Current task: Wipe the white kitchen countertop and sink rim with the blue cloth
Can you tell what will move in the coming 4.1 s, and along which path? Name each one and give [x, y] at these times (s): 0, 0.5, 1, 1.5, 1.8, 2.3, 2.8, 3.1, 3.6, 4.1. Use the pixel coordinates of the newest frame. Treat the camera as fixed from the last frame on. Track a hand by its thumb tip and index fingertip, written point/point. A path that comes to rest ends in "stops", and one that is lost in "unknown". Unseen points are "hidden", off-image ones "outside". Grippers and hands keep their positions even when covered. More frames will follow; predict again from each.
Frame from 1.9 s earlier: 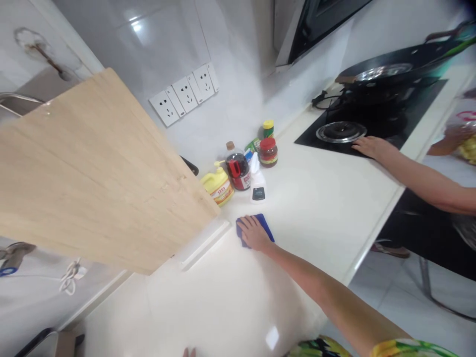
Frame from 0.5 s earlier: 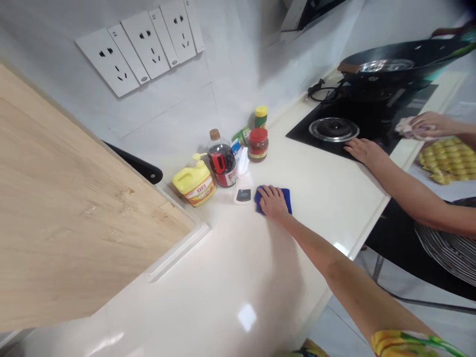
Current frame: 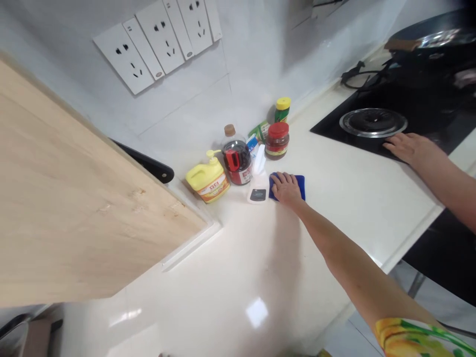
blue cloth: [287, 187] [300, 224] [259, 275] outside [287, 337] [345, 285] [284, 356] outside outside outside
right hand: [274, 186]/[273, 176] [286, 221]/[285, 207] [244, 274]/[242, 253] outside/[207, 353] [276, 348]/[258, 322] [328, 284]/[320, 260] outside/[259, 332] outside outside outside

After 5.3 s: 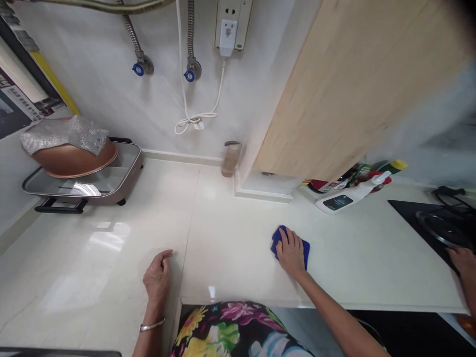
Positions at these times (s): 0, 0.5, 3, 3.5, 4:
blue cloth: [290, 248] [242, 260] [298, 221] [272, 214] [223, 227]
right hand: [280, 245]/[281, 229] [230, 266]/[224, 245] [290, 215]/[292, 207] [262, 206]/[270, 199] [210, 230]/[211, 214]

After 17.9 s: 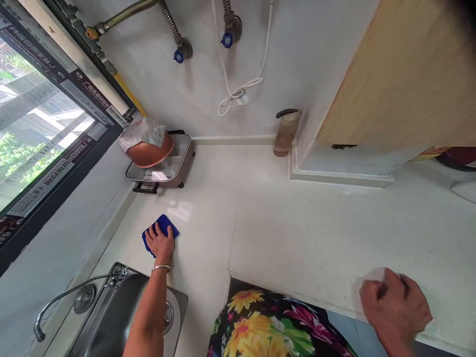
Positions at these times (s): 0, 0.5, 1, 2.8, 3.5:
blue cloth: [160, 234] [212, 234] [238, 228] [257, 150] [286, 207]
left hand: [168, 228]/[155, 225] [222, 234]/[209, 222] [249, 231]/[238, 215] [267, 150]/[260, 141] [296, 212]/[290, 194]

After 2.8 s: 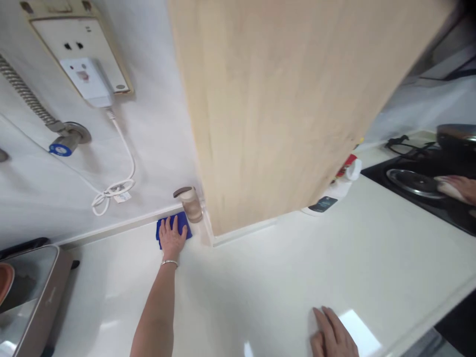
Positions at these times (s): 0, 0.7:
blue cloth: [173, 229] [225, 301]
left hand: [184, 227]/[175, 217] [236, 299]/[222, 278]

